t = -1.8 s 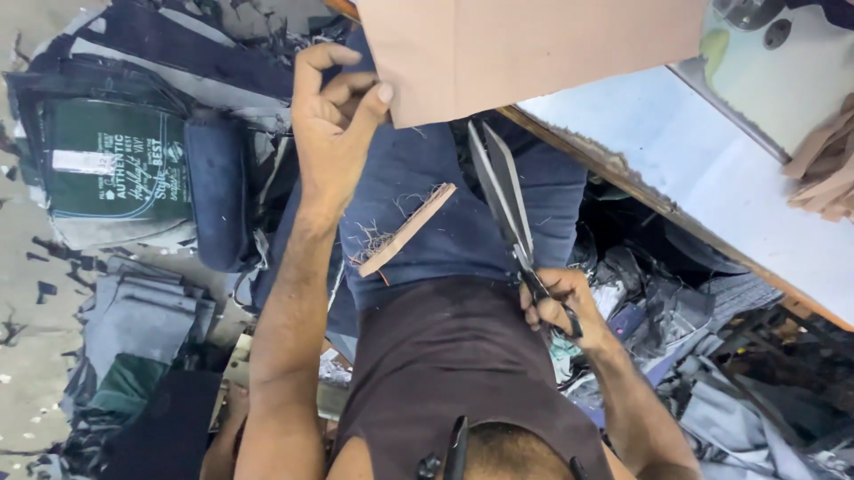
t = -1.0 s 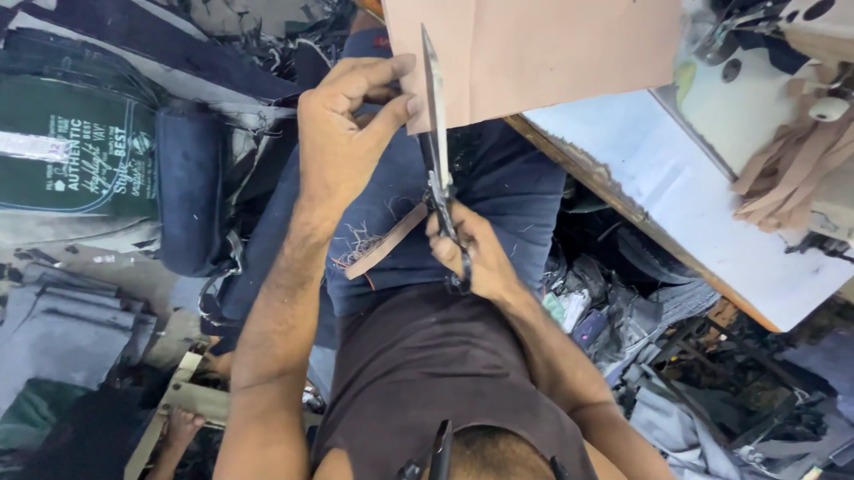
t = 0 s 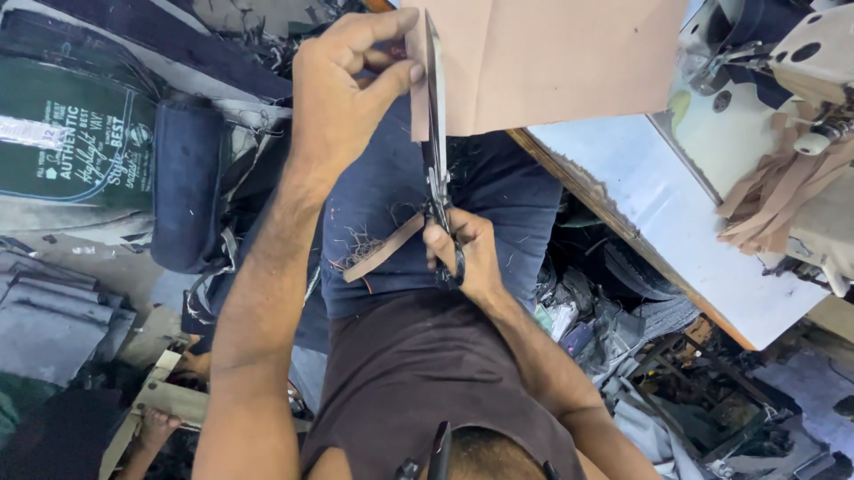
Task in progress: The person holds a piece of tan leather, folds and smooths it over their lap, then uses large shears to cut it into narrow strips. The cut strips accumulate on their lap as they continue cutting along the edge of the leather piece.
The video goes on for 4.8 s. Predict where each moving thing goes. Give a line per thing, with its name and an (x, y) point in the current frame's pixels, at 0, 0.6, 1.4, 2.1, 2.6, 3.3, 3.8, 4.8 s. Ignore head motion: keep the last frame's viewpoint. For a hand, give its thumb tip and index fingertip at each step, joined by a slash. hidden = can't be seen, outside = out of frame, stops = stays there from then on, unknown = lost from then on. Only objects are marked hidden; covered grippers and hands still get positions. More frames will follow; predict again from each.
large metal shears: (438, 167) (433, 135) (454, 137) (514, 186) (500, 244) (454, 201) (459, 206) (463, 218)
tan leather sheet: (550, 60) (548, 50) (548, 76) (548, 76) (551, 92) (542, 78) (541, 87) (536, 85)
narrow tan leather strip: (419, 87) (410, 67) (382, 74) (397, 263) stops
left hand: (417, 69)/(412, 17) (407, 18)/outside (370, 110)/(379, 60) (384, 146)/(378, 123) (421, 95)/(397, 62) (419, 105)/(416, 57) (415, 99)/(414, 60) (410, 107)/(409, 72)
right hand: (428, 228)/(428, 237) (420, 194)/(426, 222) (447, 206)/(448, 220) (499, 254)/(496, 261) (495, 306)/(500, 307) (453, 267)/(449, 260) (473, 276)/(453, 264) (470, 286)/(461, 277)

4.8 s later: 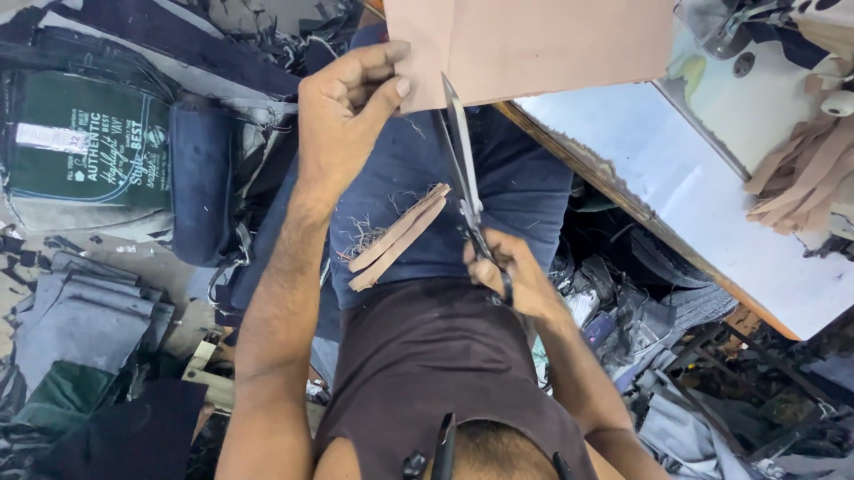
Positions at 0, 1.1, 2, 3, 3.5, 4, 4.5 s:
large metal shears: (468, 200) (432, 155) (422, 114) (404, 87) (511, 170) (499, 205) (496, 239)
tan leather sheet: (531, 47) (533, 42) (538, 25) (532, 48) (532, 48) (522, 64) (528, 62)
narrow tan leather strip: hidden (405, 64) (394, 40) (351, 15) (411, 222) (395, 248) (395, 248)
left hand: (406, 82)/(404, 46) (401, 63)/(400, 27) outside outside (390, 258)/(414, 242) (401, 82)/(376, 44) (411, 75)/(396, 43)
right hand: (475, 268)/(469, 262) (413, 212)/(420, 231) (410, 173)/(419, 206) (398, 139)/(417, 178) (495, 242)/(500, 249) (486, 269)/(493, 274) (515, 308)/(494, 299)

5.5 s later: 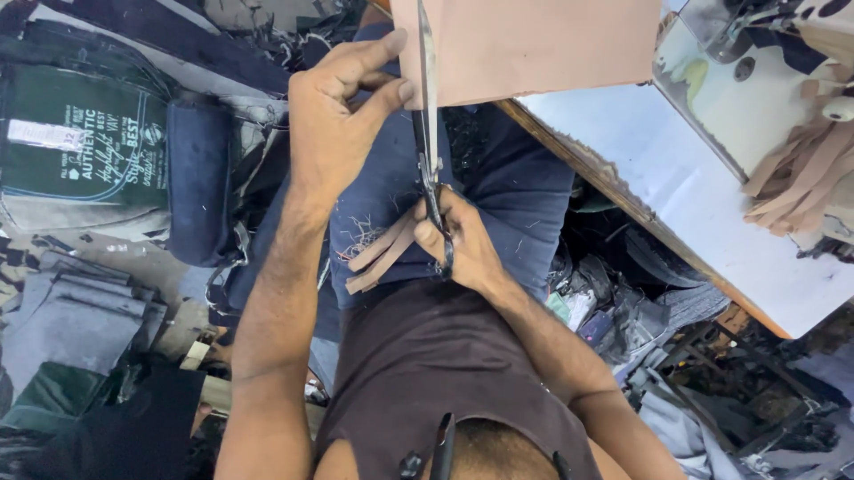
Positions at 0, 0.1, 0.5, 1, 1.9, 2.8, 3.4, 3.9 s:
large metal shears: (430, 157) (429, 156) (430, 154) (427, 120) (426, 84) (497, 171) (503, 179) (491, 218)
tan leather sheet: (528, 47) (528, 44) (536, 41) (538, 36) (543, 29) (530, 47) (436, 64) (513, 48)
narrow tan leather strip: hidden hidden (408, 56) (406, 57) (400, 33) (397, 216) (373, 221) (373, 221)
left hand: (407, 85)/(402, 34) (408, 86)/(402, 35) (408, 78)/(399, 27) (403, 46)/outside outside (387, 265)/(406, 246) (368, 65)/(360, 78) (368, 25)/outside
right hand: (415, 231)/(420, 220) (411, 230)/(419, 219) (410, 211)/(419, 229) (419, 191)/(422, 206) (418, 133)/(421, 172) (482, 247)/(491, 251) (486, 245)/(488, 249) (479, 279)/(488, 284)

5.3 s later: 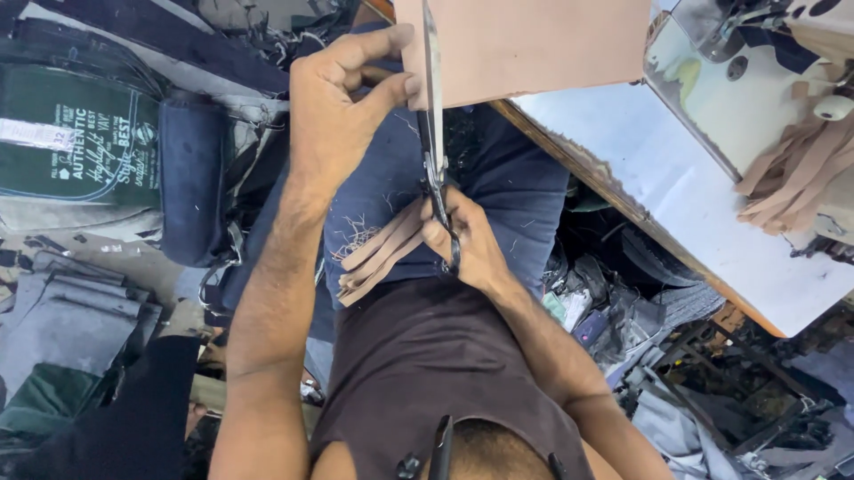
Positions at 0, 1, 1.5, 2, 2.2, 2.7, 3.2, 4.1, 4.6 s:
large metal shears: (434, 157) (429, 116) (425, 100) (418, 68) (411, 63) (489, 133) (512, 177) (464, 178) (442, 148)
tan leather sheet: (526, 47) (530, 34) (535, 14) (528, 6) (527, 10) (534, 45) (534, 45) (524, 35) (524, 31)
narrow tan leather strip: hidden (407, 54) (401, 26) (389, 11) (378, 2) (400, 225) (392, 239) stops
left hand: (416, 82)/(405, 31) (401, 35)/outside outside outside outside (395, 264)/(413, 245) (406, 117)/(387, 85) (419, 74)/(417, 37) (421, 77)/(415, 40)
right hand: (421, 228)/(427, 220) (420, 174)/(426, 200) (413, 166)/(427, 203) (406, 131)/(431, 175) (400, 124)/(419, 168) (477, 205)/(482, 215) (497, 244)/(499, 252) (471, 246)/(463, 240) (429, 220)/(434, 212)

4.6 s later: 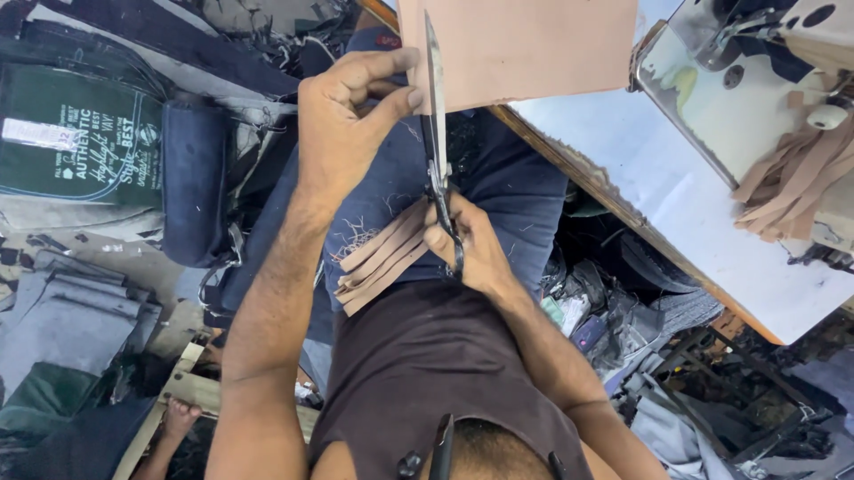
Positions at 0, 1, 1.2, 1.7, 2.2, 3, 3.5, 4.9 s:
large metal shears: (439, 163) (431, 143) (435, 131) (434, 119) (430, 88) (469, 126) (509, 169) (449, 160)
tan leather sheet: (520, 49) (524, 49) (533, 46) (536, 34) (533, 25) (531, 37) (531, 37) (518, 41)
narrow tan leather strip: hidden (410, 65) (418, 65) (411, 48) (405, 20) (387, 188) (384, 252) (384, 252)
left hand: (416, 94)/(411, 58) (406, 54)/(400, 0) (412, 53)/outside outside outside (361, 218)/(379, 191) (405, 199)/(409, 178) (424, 91)/(417, 49)
right hand: (425, 236)/(431, 226) (420, 207)/(425, 222) (418, 187)/(426, 212) (418, 182)/(429, 216) (421, 142)/(427, 178) (458, 205)/(468, 217) (494, 238)/(496, 245) (443, 236)/(440, 225)

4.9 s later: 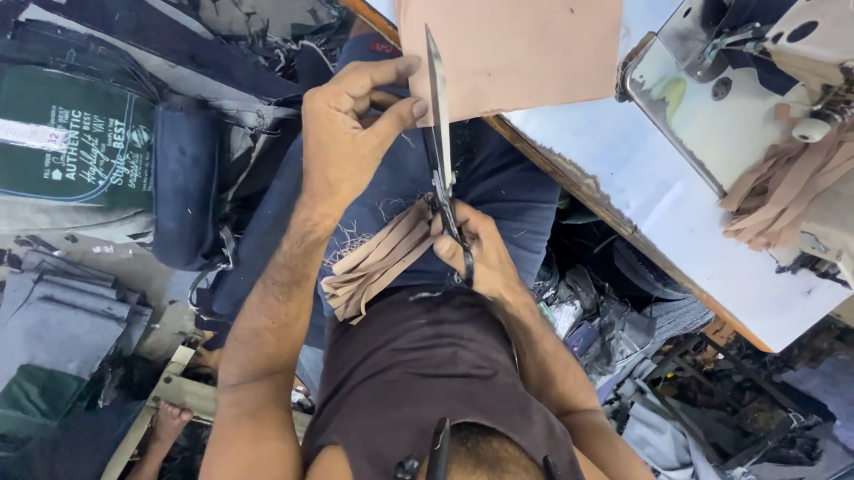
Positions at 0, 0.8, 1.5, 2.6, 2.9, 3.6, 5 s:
large metal shears: (444, 171) (436, 166) (428, 145) (423, 105) (491, 167) (496, 204) (442, 151)
tan leather sheet: (514, 56) (515, 55) (512, 50) (513, 36) (513, 36) (508, 49) (512, 28)
narrow tan leather strip: hidden (415, 79) (403, 70) (355, 35) (400, 244) (384, 256) (384, 256)
left hand: (420, 103)/(414, 62) (405, 54)/outside (400, 42)/outside (350, 59)/outside (402, 278)/(418, 259) (410, 78)/(386, 50) (422, 83)/(415, 36)
right hand: (438, 246)/(436, 234) (424, 224)/(420, 230) (413, 202)/(426, 229) (419, 168)/(434, 198) (478, 238)/(485, 246) (485, 269)/(490, 273) (426, 209)/(439, 229)

